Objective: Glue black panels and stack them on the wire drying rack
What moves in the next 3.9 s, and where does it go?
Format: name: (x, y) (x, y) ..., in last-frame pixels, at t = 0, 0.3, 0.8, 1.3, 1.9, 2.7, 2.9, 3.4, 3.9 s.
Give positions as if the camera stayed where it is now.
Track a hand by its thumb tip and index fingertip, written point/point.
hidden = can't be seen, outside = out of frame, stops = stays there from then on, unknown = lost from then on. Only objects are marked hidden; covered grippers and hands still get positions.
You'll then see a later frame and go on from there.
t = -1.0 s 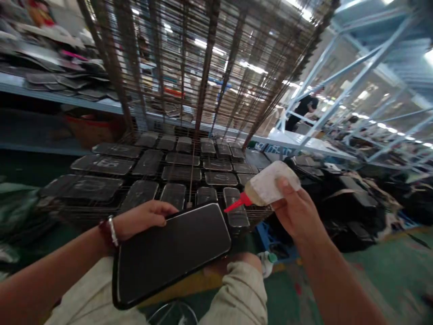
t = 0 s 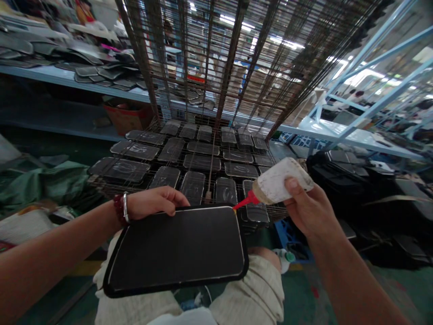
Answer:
white glue bottle with red nozzle: (279, 183) (282, 189) (288, 200) (291, 202) (271, 214) (245, 236) (244, 237) (261, 222) (252, 233)
black rounded panel: (179, 248) (177, 245) (177, 238) (183, 233) (189, 234) (193, 219) (191, 213) (191, 201) (193, 202)
left hand: (174, 218)/(190, 215) (173, 215)/(189, 211) (172, 209)/(186, 203) (176, 209)/(184, 200) (179, 215)/(185, 206) (176, 209)/(182, 199) (175, 206)/(179, 196) (174, 209)/(169, 201) (179, 212)/(175, 205)
right hand: (289, 178)/(284, 172) (292, 185)/(285, 179) (299, 198)/(293, 187) (305, 198)/(299, 191) (283, 210)/(279, 207) (253, 233)/(251, 225) (252, 236)/(247, 232) (269, 222)/(267, 216) (257, 235)/(261, 225)

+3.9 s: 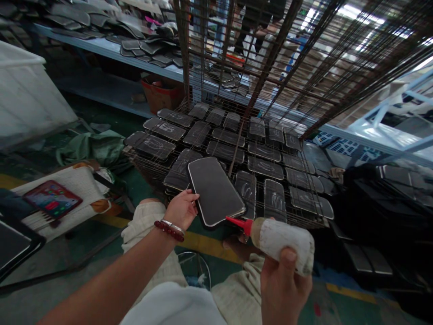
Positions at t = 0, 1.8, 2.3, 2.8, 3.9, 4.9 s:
white glue bottle with red nozzle: (279, 242) hidden hidden (286, 230) (338, 205) (318, 226)
black rounded panel: (214, 190) (222, 184) (229, 217) (230, 219) (205, 242) (211, 241)
left hand: (200, 197)/(197, 189) (226, 203)/(222, 201) (195, 179)/(211, 197) (213, 222)/(228, 207) (194, 226)/(214, 216) (200, 223)/(218, 212)

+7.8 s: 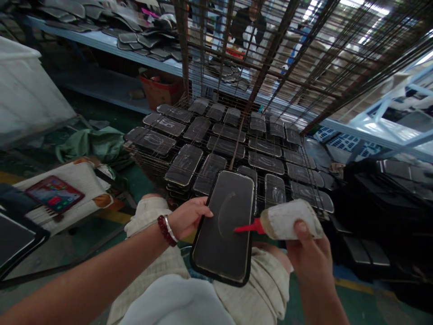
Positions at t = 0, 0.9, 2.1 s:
white glue bottle with red nozzle: (288, 221) (282, 210) (303, 242)
black rounded panel: (226, 227) (227, 237) (222, 192)
left hand: (214, 219)/(221, 208) (216, 225)/(225, 213) (215, 186)/(214, 184)
right hand: (296, 221)/(295, 209) (282, 221)/(296, 200) (309, 243)/(301, 237)

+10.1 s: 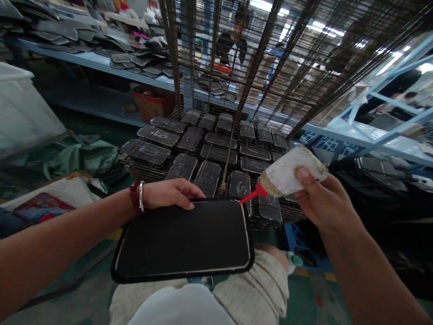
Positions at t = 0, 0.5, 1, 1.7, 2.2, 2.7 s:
white glue bottle with red nozzle: (290, 174) (296, 187) (305, 194) (279, 212) (261, 231) (257, 237)
black rounded panel: (184, 239) (185, 231) (188, 226) (197, 227) (199, 220) (194, 207)
left hand: (194, 213)/(208, 207) (193, 203)/(206, 199) (192, 198)/(200, 191) (194, 202)/(198, 195) (192, 199)/(195, 193) (185, 193)/(185, 186)
right hand: (300, 169)/(293, 163) (306, 186)/(299, 181) (317, 192)/(312, 182) (289, 209)/(284, 205) (267, 230)/(268, 216) (264, 239)/(263, 224)

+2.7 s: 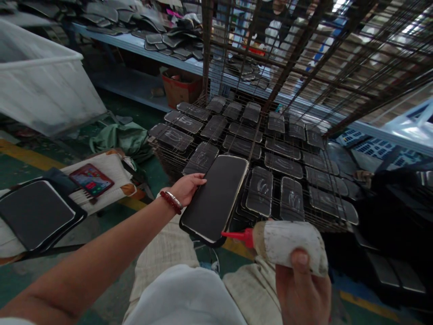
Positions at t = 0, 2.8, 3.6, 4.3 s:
white glue bottle with red nozzle: (286, 246) (290, 239) (374, 207) (358, 209)
black rounded panel: (215, 199) (249, 217) (233, 236) (227, 232)
right hand: (297, 251)/(294, 233) (313, 231)/(281, 219) (408, 211)/(386, 196) (384, 211)/(369, 201)

